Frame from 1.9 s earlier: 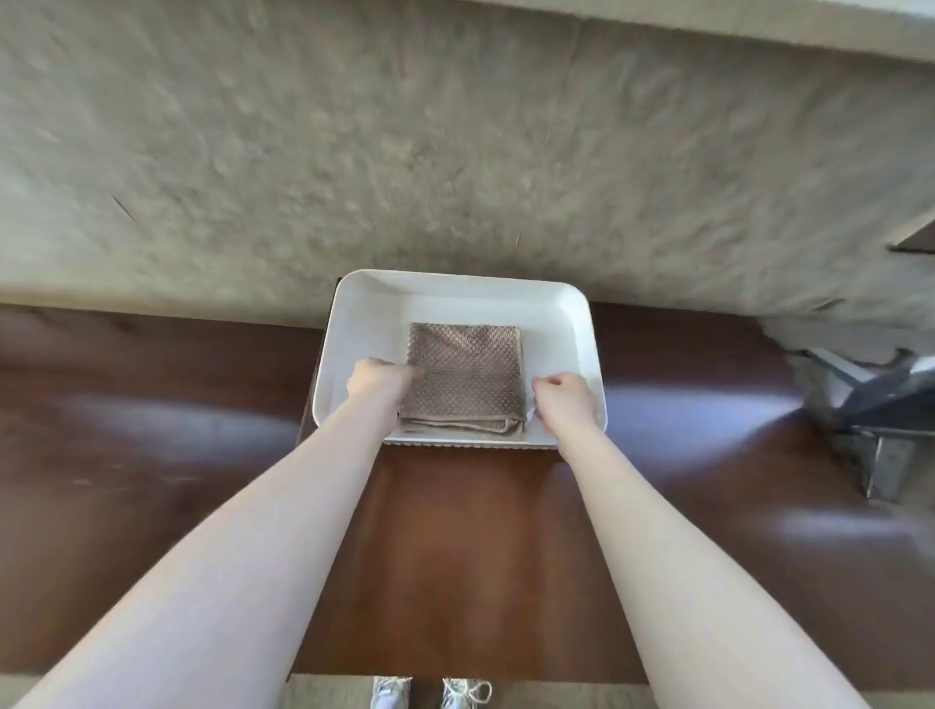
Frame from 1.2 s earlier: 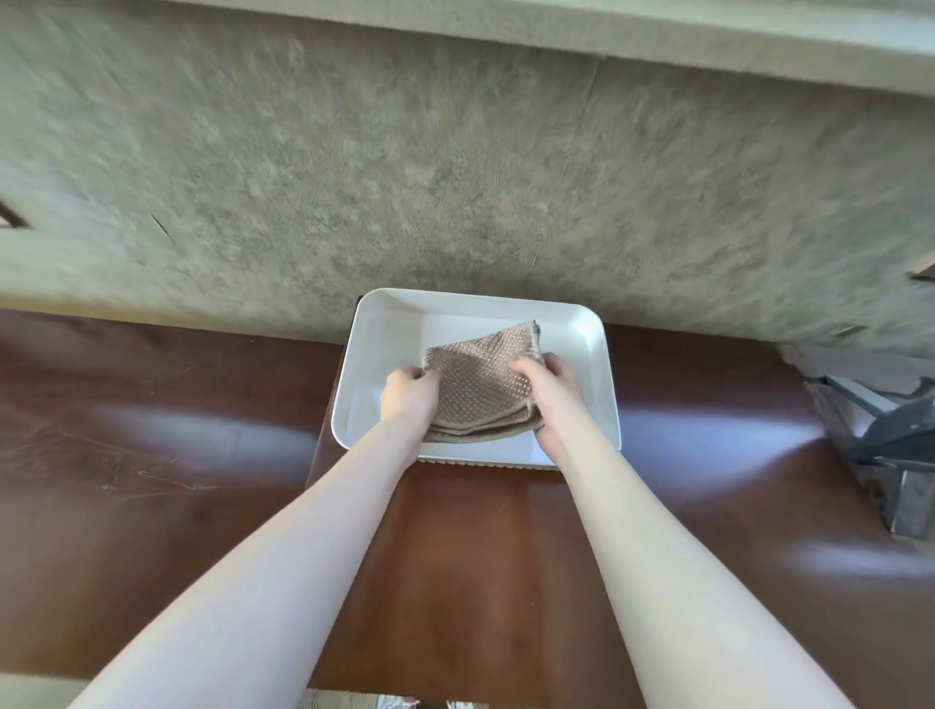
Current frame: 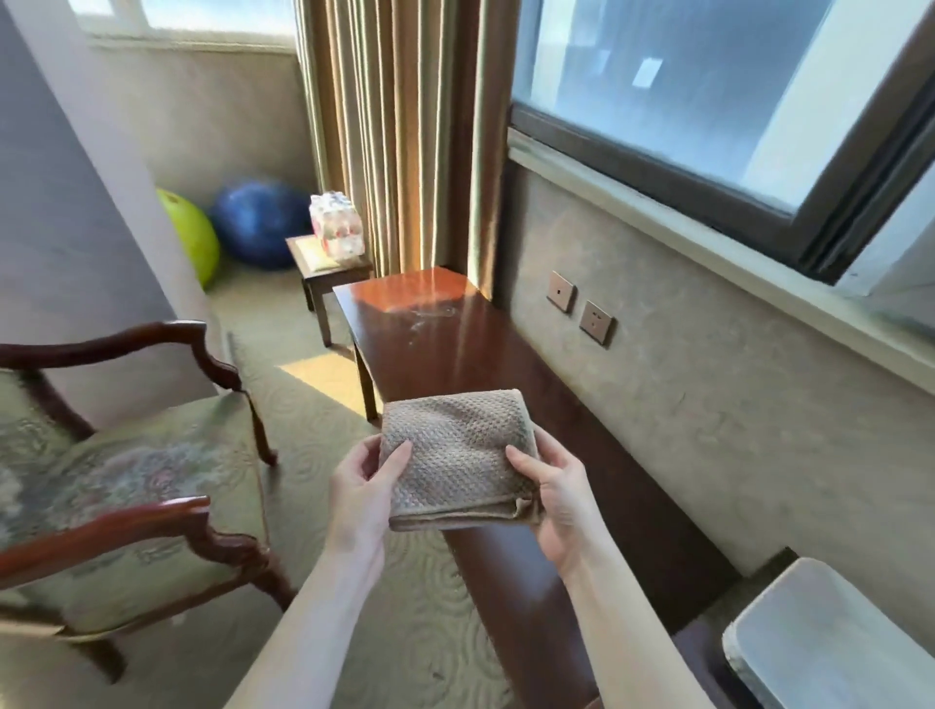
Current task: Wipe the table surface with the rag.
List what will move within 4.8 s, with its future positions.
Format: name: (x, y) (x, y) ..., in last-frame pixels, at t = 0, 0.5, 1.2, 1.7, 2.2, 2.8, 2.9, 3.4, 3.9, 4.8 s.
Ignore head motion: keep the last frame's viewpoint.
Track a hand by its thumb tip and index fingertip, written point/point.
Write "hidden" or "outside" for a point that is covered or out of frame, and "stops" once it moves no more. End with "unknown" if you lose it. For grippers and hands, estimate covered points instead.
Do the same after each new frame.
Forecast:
folded brown rag: (457, 458) (304, 377) (358, 294) (386, 294) (430, 307) (420, 342) (416, 345) (456, 314) (469, 311) (445, 281)
left hand: (409, 446)/(407, 435) (254, 362)/(253, 353) (323, 290)/(322, 286) (362, 291)/(361, 288) (389, 315)/(387, 316) (381, 328)/(367, 322) (380, 330)/(367, 322) (380, 328)/(367, 321) (377, 319)/(370, 319) (362, 300)/(355, 308)
right hand: (503, 455)/(500, 420) (343, 374)/(347, 351) (383, 288)/(381, 274) (406, 291)/(409, 283) (442, 307)/(439, 293) (394, 344)/(411, 337) (388, 348)/(402, 341) (430, 308)/(447, 303) (446, 310)/(463, 302) (420, 274)/(437, 272)

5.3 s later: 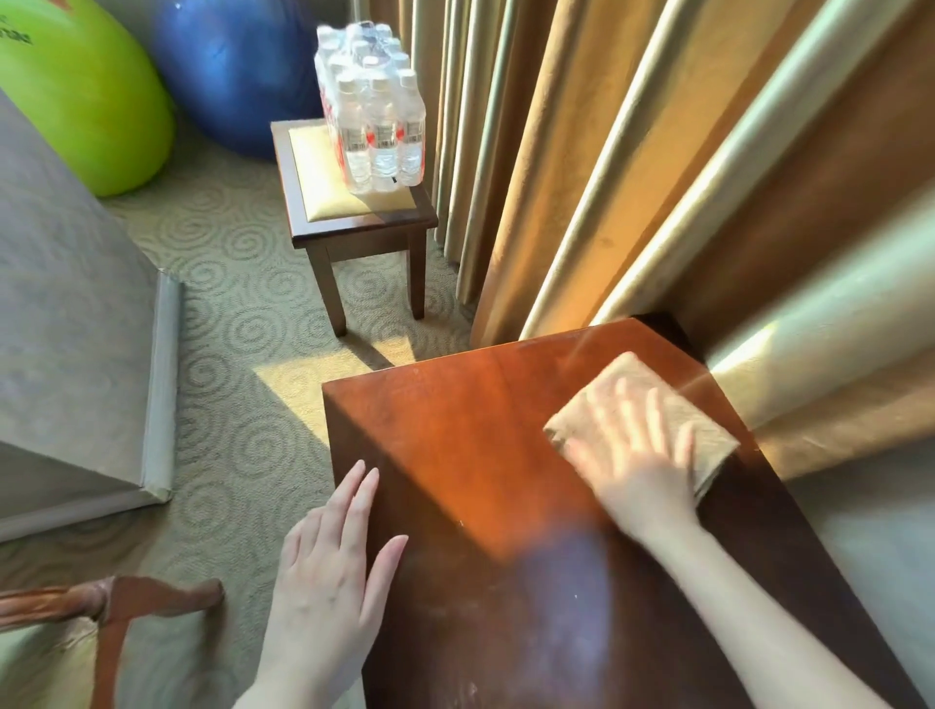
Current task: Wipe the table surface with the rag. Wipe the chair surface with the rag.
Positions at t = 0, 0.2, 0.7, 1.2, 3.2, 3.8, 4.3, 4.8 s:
folded brown rag: (640, 434) (602, 385) (679, 532) outside hidden hidden hidden hidden
left hand: (402, 528)/(379, 481) (404, 545)/(381, 488) (411, 574)/(385, 506) (406, 574)/(385, 503) (405, 554)/(429, 598) unknown
right hand: (569, 445)/(594, 393) (532, 369)/(566, 337) (611, 542)/(622, 482) outside unknown

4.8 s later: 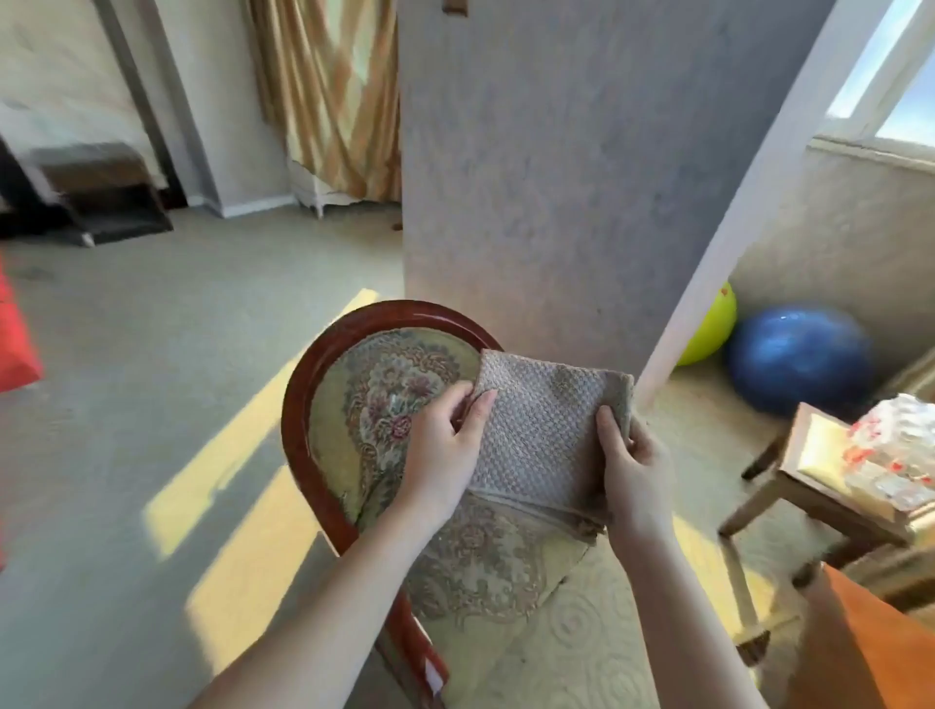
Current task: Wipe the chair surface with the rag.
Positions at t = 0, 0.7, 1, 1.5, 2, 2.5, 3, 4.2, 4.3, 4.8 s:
folded brown rag: (548, 439) (295, 359) (329, 345) (314, 337) (395, 302) (328, 337) (453, 318) (423, 441) (436, 457) (529, 534)
left hand: (491, 392)/(487, 405) (270, 325)/(276, 335) (304, 318)/(309, 322) (322, 382)/(306, 360) (322, 368)/(305, 346) (322, 380)/(311, 356) (322, 372)/(306, 349) (343, 420)/(341, 405) (353, 450)/(350, 440) (364, 505)/(342, 525)
right hand: (600, 410)/(583, 425) (311, 331)/(295, 345) (345, 338)/(333, 346) (313, 357)/(298, 334) (401, 320)/(387, 290) (330, 364)/(310, 341) (457, 340)/(456, 305) (428, 435)/(424, 425) (445, 451)/(435, 440) (531, 535)/(532, 515)

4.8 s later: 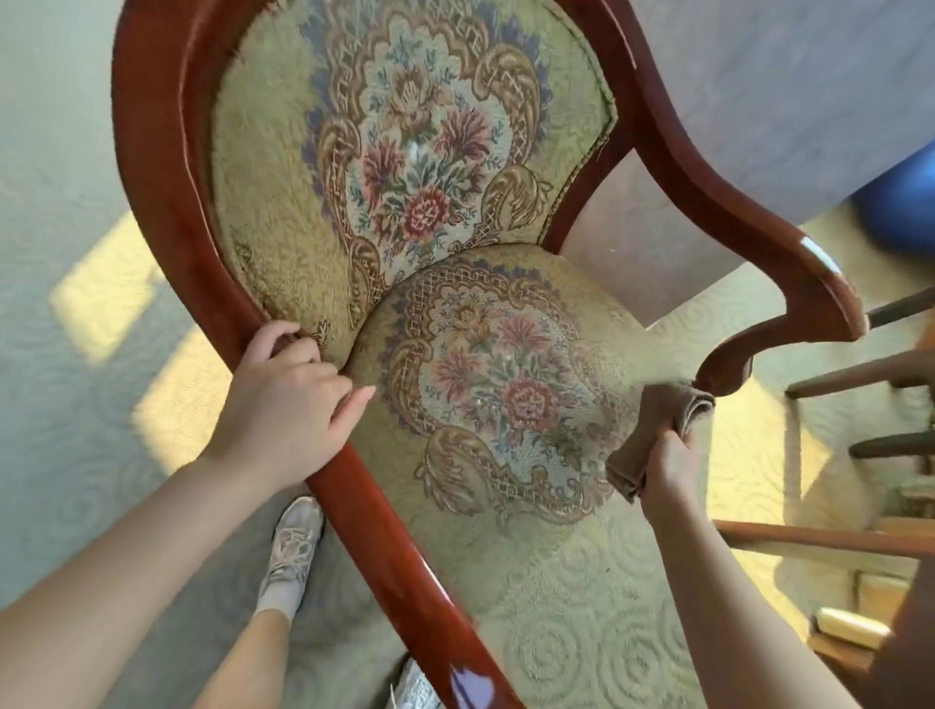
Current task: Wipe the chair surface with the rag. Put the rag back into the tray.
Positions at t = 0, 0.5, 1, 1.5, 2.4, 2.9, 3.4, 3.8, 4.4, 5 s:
folded brown rag: (656, 434) (490, 359) (601, 401) (603, 397) (518, 392) (481, 423) outside hidden hidden hidden
left hand: (367, 376)/(322, 405) (367, 372)/(327, 408) (360, 373)/(330, 402) (362, 374)/(331, 402) (358, 372)/(330, 403) (373, 381)/(360, 368) outside unknown
right hand: (662, 439)/(664, 404) (470, 388)/(453, 350) (581, 441)/(578, 384) (589, 441)/(584, 384) (505, 436)/(491, 384) (508, 408)/(490, 398) outside unknown

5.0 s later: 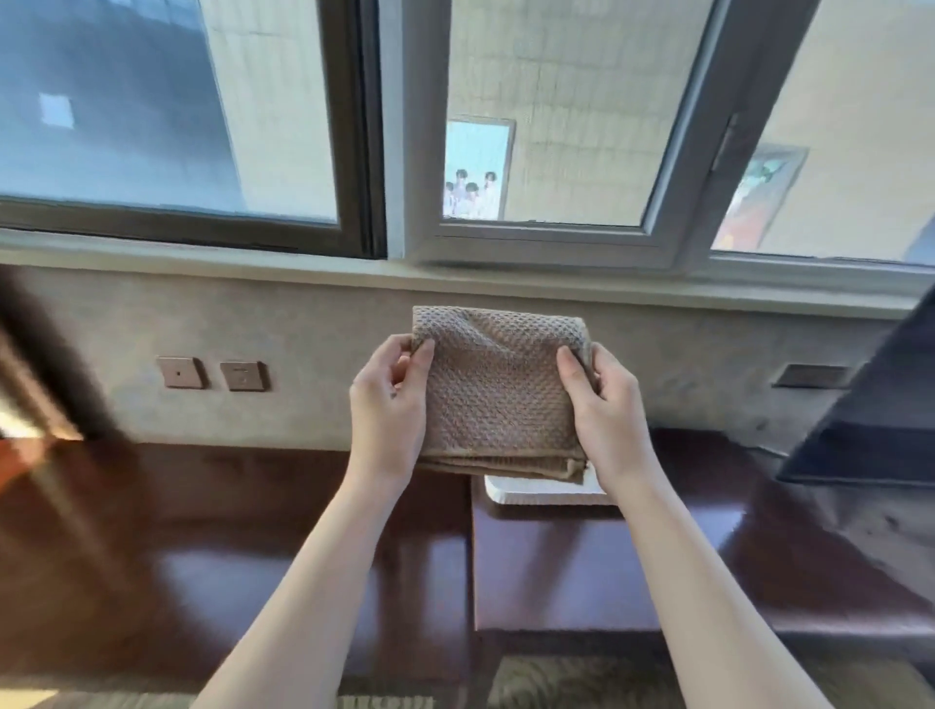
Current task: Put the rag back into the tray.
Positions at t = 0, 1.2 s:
folded brown rag: (501, 390) (564, 452)
left hand: (430, 344)/(439, 359) (530, 434)/(527, 441)
right hand: (559, 349)/(556, 380) (585, 437)/(595, 442)

